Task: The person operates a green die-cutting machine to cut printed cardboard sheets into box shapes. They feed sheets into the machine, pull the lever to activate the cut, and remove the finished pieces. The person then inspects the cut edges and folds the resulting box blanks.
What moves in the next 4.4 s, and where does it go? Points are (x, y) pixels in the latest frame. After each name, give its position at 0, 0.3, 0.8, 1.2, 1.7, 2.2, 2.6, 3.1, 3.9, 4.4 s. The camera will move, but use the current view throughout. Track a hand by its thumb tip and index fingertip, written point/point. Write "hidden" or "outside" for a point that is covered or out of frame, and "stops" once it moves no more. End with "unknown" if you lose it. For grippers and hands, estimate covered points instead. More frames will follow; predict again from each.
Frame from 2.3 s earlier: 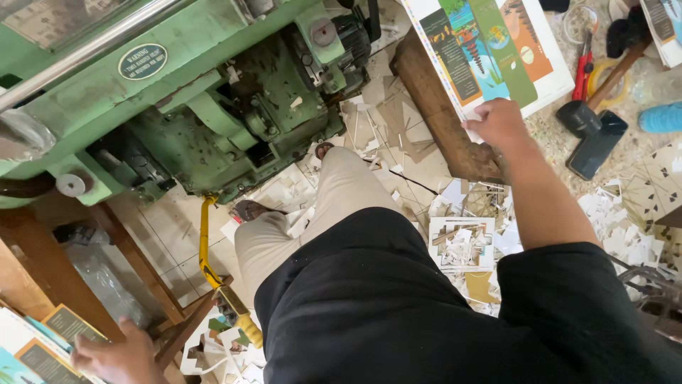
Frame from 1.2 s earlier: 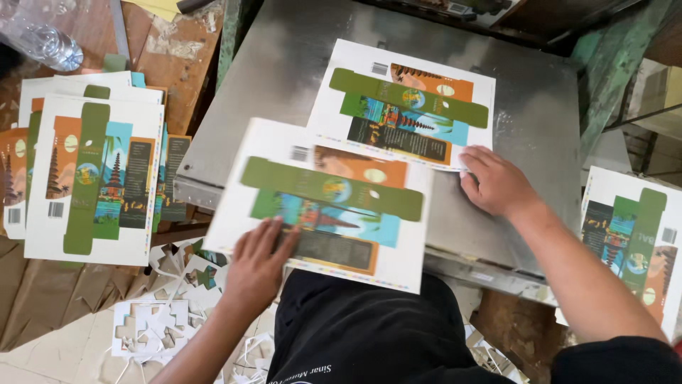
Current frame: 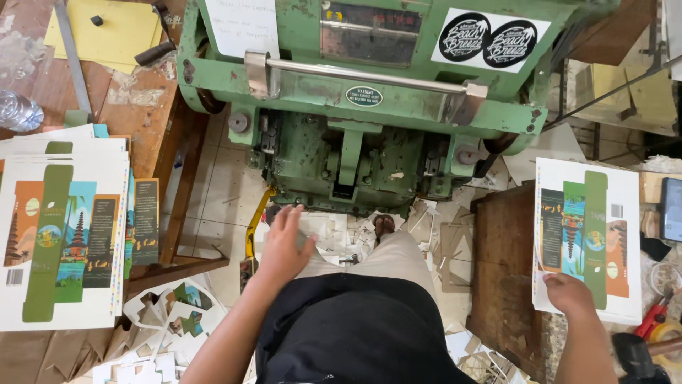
printed cardboard sheet: hidden hidden (337, 213) (82, 192) (53, 238) (53, 238) (53, 238) (53, 238) hidden hidden
printed cardboard sheet: (586, 239) (633, 215) (369, 132) (364, 77) (361, 79) (357, 81) (355, 83) (273, 218) (46, 250) (46, 250)
printed cardboard sheet: hidden (572, 229) (572, 229) (572, 229) (584, 237) (592, 232) (586, 141) (358, 121) hidden hidden
printed cardboard sheet: hidden hidden hidden hidden hidden hidden (547, 222) (547, 222) (583, 235) (592, 230)
left hand: (317, 243)/(302, 212) (372, 182)/(365, 151) (334, 278)/(324, 225) (83, 273)/(77, 251) (185, 247)/(147, 238) (341, 241)/(339, 215) (365, 132)/(353, 105) (239, 296)/(255, 255) (199, 249)/(162, 234) (348, 222)/(345, 188)
right hand: (545, 278)/(542, 283) (634, 290)/(622, 310) (429, 191)/(429, 179) (424, 136)/(437, 107) (528, 279)/(556, 291) (572, 276)/(568, 290) (612, 259)/(623, 240) (424, 184)/(420, 165) (525, 287)/(550, 302) (582, 283)/(579, 296)

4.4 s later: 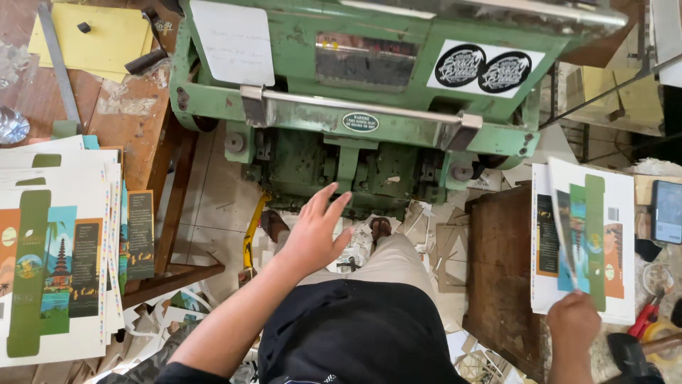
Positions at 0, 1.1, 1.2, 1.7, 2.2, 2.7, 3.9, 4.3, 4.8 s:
printed cardboard sheet: hidden (59, 188) (29, 201) (33, 276) (33, 276) (33, 276) hidden hidden hidden
printed cardboard sheet: (591, 240) (365, 78) hidden hidden hidden (294, 133) (30, 260) stops
printed cardboard sheet: hidden (584, 235) (584, 235) (580, 244) (589, 233) (410, 144) hidden hidden (292, 125)
printed cardboard sheet: hidden hidden hidden hidden (538, 252) (538, 252) (576, 244) (588, 232) (411, 133)
left hand: (352, 235)/(349, 200) (63, 273)/(58, 259) (37, 286)/(30, 267) (161, 263)/(115, 256) (329, 225)/(324, 194) (350, 211)/(333, 173) (194, 246)/(152, 229) (333, 212)/(325, 174) (361, 201)/(344, 163)
right hand: (581, 290)/(577, 302) (452, 142)/(461, 114) (472, 145)/(483, 117) (521, 291)/(548, 300) (585, 292)/(581, 304) (489, 223)/(485, 203) (527, 290)/(549, 297) (588, 292)/(583, 308) (500, 220)/(496, 198)

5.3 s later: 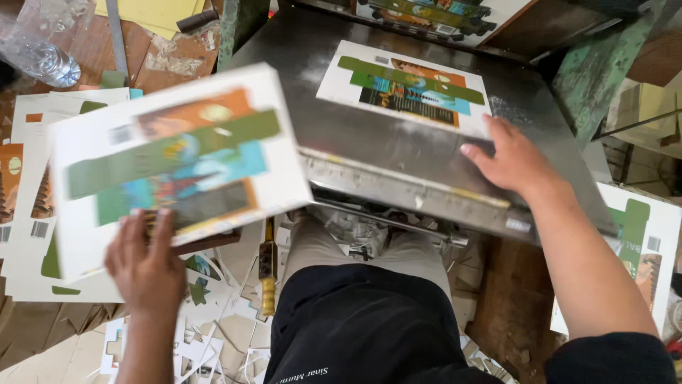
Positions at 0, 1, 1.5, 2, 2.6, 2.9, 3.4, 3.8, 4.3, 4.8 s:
printed cardboard sheet: (179, 171) (76, 218) (76, 218) (76, 218) hidden hidden hidden hidden hidden hidden
printed cardboard sheet: (405, 87) (411, 89) (416, 91) (326, 211) (81, 214) (77, 217) (77, 217) (77, 217) (77, 217) hidden
printed cardboard sheet: (634, 245) (619, 269) (654, 215) (405, 113) hidden hidden hidden (342, 115) (167, 179) (77, 222)
printed cardboard sheet: hidden hidden (657, 262) (657, 262) (657, 262) (626, 273) (667, 263) (477, 177) (424, 101) (421, 100)
printed cardboard sheet: hidden hidden hidden hidden hidden hidden (633, 278) (633, 278) (633, 278) (617, 271)
left hand: (166, 255)/(168, 219) (338, 207)/(329, 172) (403, 164)/(399, 130) (274, 274)/(294, 246) (152, 241)/(119, 236) (229, 222)/(197, 198) (383, 198)/(384, 165) (392, 196)/(377, 160) (150, 254)/(159, 233) (175, 240)/(133, 231)
right hand: (466, 152)/(486, 119) (562, 312)/(567, 320) (655, 319)/(636, 326) (468, 184)/(463, 165) (549, 218)/(566, 212) (545, 308)/(562, 327) (631, 329)/(621, 338) (532, 242)/(534, 220) (471, 149)/(490, 119) (563, 291)/(578, 311)

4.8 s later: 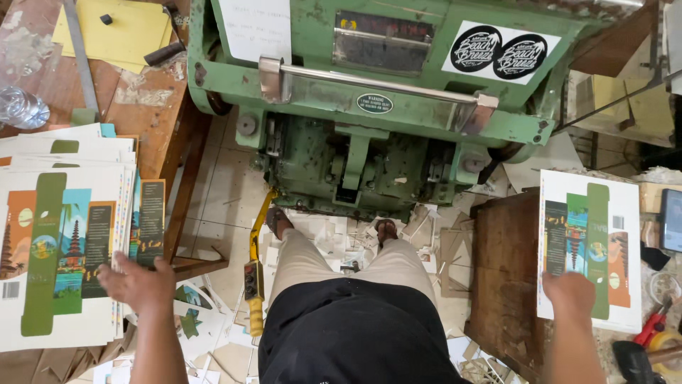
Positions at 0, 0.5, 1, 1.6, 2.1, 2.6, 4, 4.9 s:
printed cardboard sheet: (362, 96) (363, 97) (363, 97) (183, 200) (51, 255) (49, 252) hidden hidden
printed cardboard sheet: (589, 247) (589, 248) (555, 140) (371, 97) hidden hidden (30, 248) (39, 253)
printed cardboard sheet: hidden hidden (577, 237) (577, 237) (577, 237) (596, 241) hidden hidden
printed cardboard sheet: hidden hidden hidden hidden hidden hidden (605, 260) (600, 240)
left hand: (157, 265)/(113, 260) (313, 233)/(299, 199) (374, 159)/(359, 119) (160, 277)/(169, 250) (142, 264)/(101, 265) (320, 228)/(309, 196) (117, 261)/(89, 253) (366, 231)/(365, 200)
right hand: (545, 274)/(561, 292) (550, 290)/(554, 294) (590, 254)/(594, 234) (429, 149)/(438, 119) (545, 249)/(566, 255) (555, 290)/(553, 296) (461, 187)/(475, 155) (601, 299)/(592, 315)

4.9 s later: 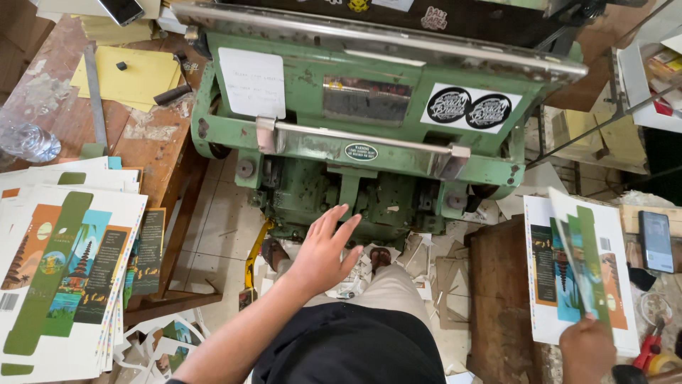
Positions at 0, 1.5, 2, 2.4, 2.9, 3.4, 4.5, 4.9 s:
printed cardboard sheet: hidden (66, 262) (49, 268) (49, 268) (49, 268) hidden hidden hidden
printed cardboard sheet: (584, 261) hidden hidden (362, 110) (323, 241) (57, 256) (50, 263) (50, 263)
printed cardboard sheet: (546, 272) (546, 272) (575, 268) (625, 230) (355, 160) hidden hidden (329, 220)
printed cardboard sheet: hidden hidden hidden (567, 260) (567, 260) (567, 260) (634, 229) (376, 169)
left hand: (360, 253)/(359, 223) (103, 320)/(92, 290) (205, 245)/(176, 225) (370, 198)/(366, 173) (299, 302)/(312, 278) (96, 292)/(66, 273) (379, 194)/(376, 165) (352, 283)/(341, 233)
right hand: (593, 320)/(586, 338) (493, 199)/(503, 184) (543, 313)/(552, 322) (622, 312)/(621, 314) (418, 221)/(417, 201) (449, 176)/(464, 149) (636, 308)/(618, 328) (442, 228)/(438, 217)

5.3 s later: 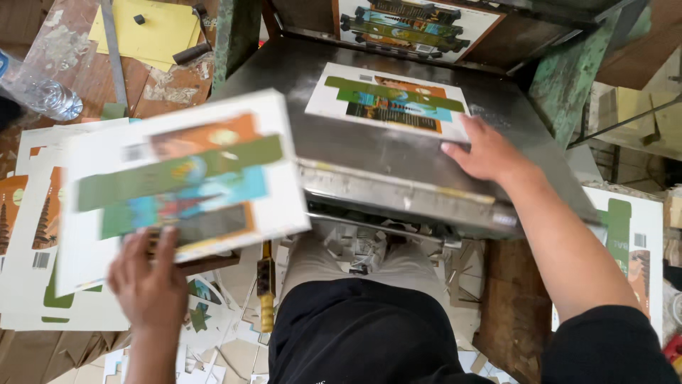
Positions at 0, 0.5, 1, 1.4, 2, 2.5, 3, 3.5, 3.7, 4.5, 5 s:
printed cardboard sheet: (181, 190) (81, 233) (78, 231) (78, 231) (78, 231) hidden hidden hidden hidden hidden hidden
printed cardboard sheet: (389, 100) (391, 94) (393, 87) (396, 81) (289, 212) (74, 197) (67, 231) (67, 231) (67, 231) hidden hidden
printed cardboard sheet: (623, 245) (623, 245) (615, 265) outside (389, 124) (384, 110) (380, 95) (375, 79) (377, 114) (66, 198) (97, 223)
printed cardboard sheet: hidden hidden hidden (619, 251) (619, 251) (619, 251) (604, 265) (660, 248) (611, 165) hidden hidden
left hand: (163, 269)/(175, 238) (175, 249)/(134, 242) (332, 223)/(323, 188) (404, 161)/(399, 128) (252, 288)/(266, 258) (99, 271)/(86, 241) (229, 226)/(198, 202) (388, 189)/(390, 161) (385, 173)/(379, 133) (97, 275)/(80, 243) (231, 235)/(199, 208)
right hand: (447, 151)/(461, 118) (563, 281)/(577, 305) (582, 306)/(581, 312) (664, 295)/(666, 287) (448, 187)/(447, 172) (501, 104)/(520, 68) (544, 305)/(567, 319) (658, 321)/(643, 344) (629, 284)/(632, 273) (464, 139)/(479, 109) (546, 311)/(565, 326)

